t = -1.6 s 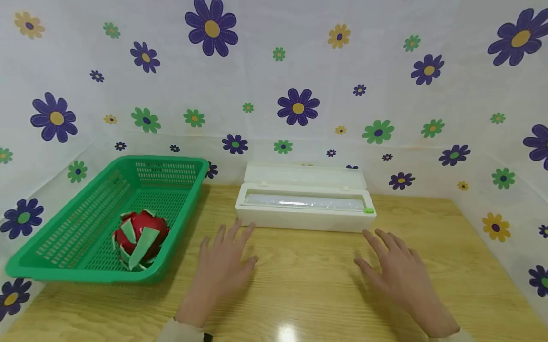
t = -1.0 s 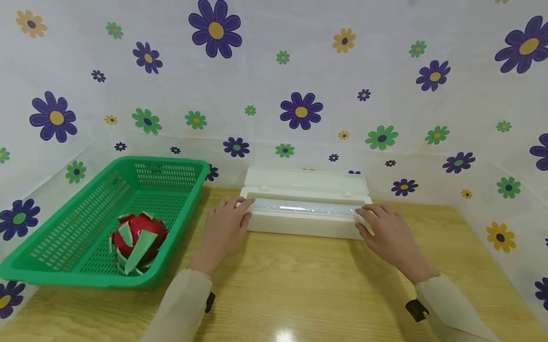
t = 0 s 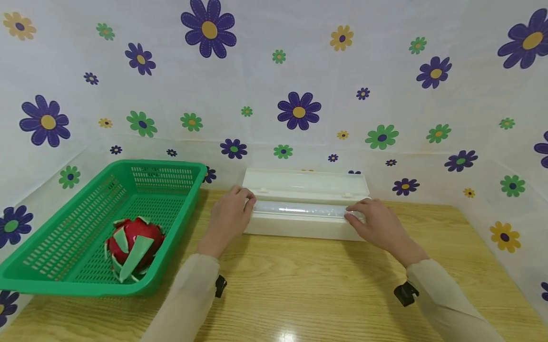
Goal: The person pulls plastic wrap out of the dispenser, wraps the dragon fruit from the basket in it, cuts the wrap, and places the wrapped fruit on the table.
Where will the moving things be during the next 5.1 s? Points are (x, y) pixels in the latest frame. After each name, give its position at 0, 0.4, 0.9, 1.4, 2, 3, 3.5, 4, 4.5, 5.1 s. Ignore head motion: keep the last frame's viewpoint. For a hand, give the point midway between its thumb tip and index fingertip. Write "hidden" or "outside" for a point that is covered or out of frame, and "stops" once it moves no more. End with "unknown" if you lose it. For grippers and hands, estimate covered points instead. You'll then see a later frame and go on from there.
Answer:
right hand: (333, 212) (331, 212) (332, 212) (333, 211) (337, 212) (337, 207) (338, 208) (341, 198) stops

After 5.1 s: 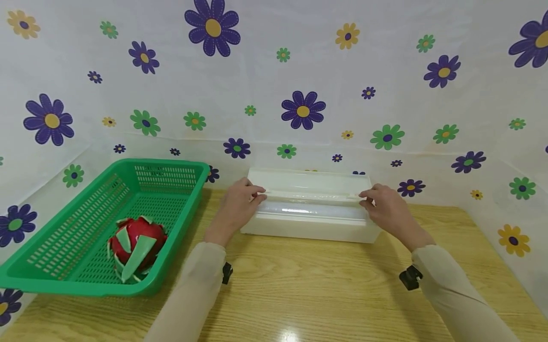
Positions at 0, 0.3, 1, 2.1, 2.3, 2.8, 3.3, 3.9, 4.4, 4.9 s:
clear plastic wrap: (311, 203) (311, 203) (312, 200) (312, 197) (312, 197) (311, 196) (311, 196) (312, 193) (312, 189) (311, 188)
left hand: (258, 194) (256, 193) (255, 187) (253, 179) (252, 178) (252, 177) (254, 179) (255, 178) (254, 173) (252, 173)
right hand: (347, 201) (350, 201) (354, 196) (356, 183) (353, 184) (353, 183) (350, 185) (352, 184) (355, 181) (357, 180)

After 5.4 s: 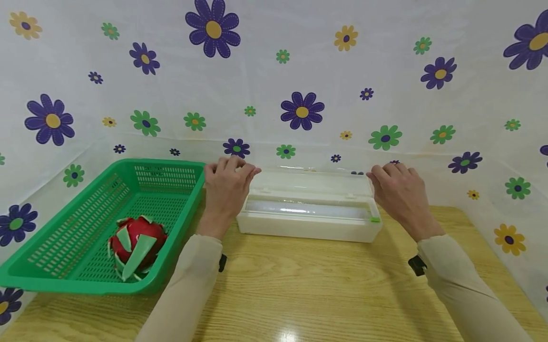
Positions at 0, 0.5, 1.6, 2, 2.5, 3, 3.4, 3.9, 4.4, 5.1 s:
clear plastic wrap: (311, 186) (311, 185) (312, 181) (312, 180) (312, 178) (313, 176) (313, 174) (313, 174) (313, 171) (313, 169)
left hand: (249, 169) (248, 167) (247, 160) (246, 157) (246, 153) (245, 150) (245, 148) (244, 145) (245, 140) (244, 135)
right hand: (358, 175) (359, 171) (362, 165) (364, 161) (365, 158) (367, 154) (368, 152) (370, 149) (372, 146) (372, 142)

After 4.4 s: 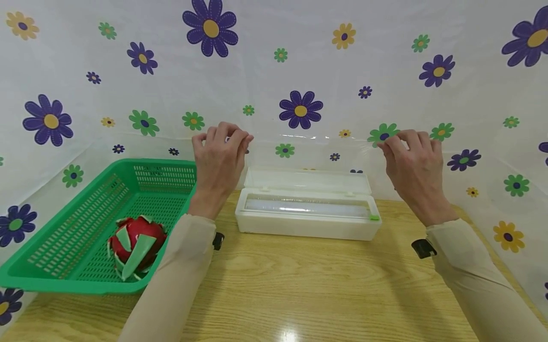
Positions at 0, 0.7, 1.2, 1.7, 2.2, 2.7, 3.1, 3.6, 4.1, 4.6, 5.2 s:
clear plastic wrap: (312, 170) (312, 168) (312, 167) (311, 165) (311, 163) (312, 161) (313, 160) (313, 158) (313, 156) stops
left hand: (243, 139) (243, 134) (242, 132) (241, 129) (243, 126) (243, 122) (242, 119) (242, 116) (241, 113) (241, 110) (240, 105)
right hand: (370, 145) (370, 140) (372, 138) (372, 135) (374, 131) (374, 127) (374, 123) (373, 120) (374, 117) (375, 113) (376, 108)

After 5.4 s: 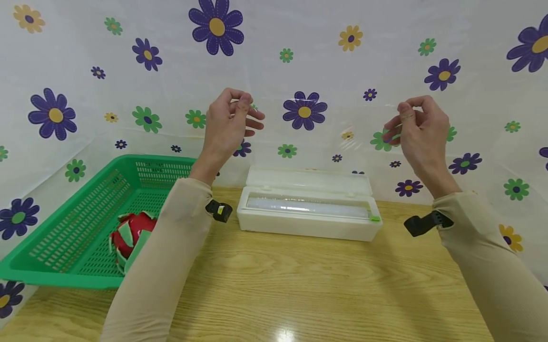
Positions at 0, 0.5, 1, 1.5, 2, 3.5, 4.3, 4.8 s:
clear plastic wrap: (316, 152) (316, 149) (316, 148) (316, 147) (316, 144) (319, 137) (320, 134) (320, 133)
left hand: (245, 104) (244, 100) (243, 97) (242, 93) (242, 89) (242, 74) (240, 68) (238, 66)
right hand: (381, 109) (383, 105) (384, 102) (385, 97) (387, 94) (398, 81) (403, 75) (405, 73)

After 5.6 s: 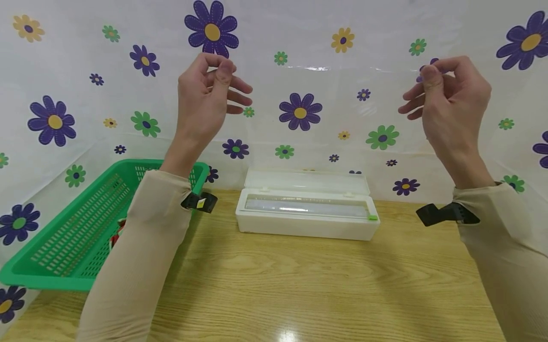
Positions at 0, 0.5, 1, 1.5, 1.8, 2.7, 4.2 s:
clear plastic wrap: (315, 136) (317, 143) (319, 156) (318, 163) (316, 168) (310, 180) (312, 210)
left hand: (229, 74) (227, 84) (223, 105) (223, 117) (222, 124) (223, 140) (236, 182)
right hand: (404, 76) (411, 87) (416, 109) (411, 121) (402, 128) (382, 151) (374, 192)

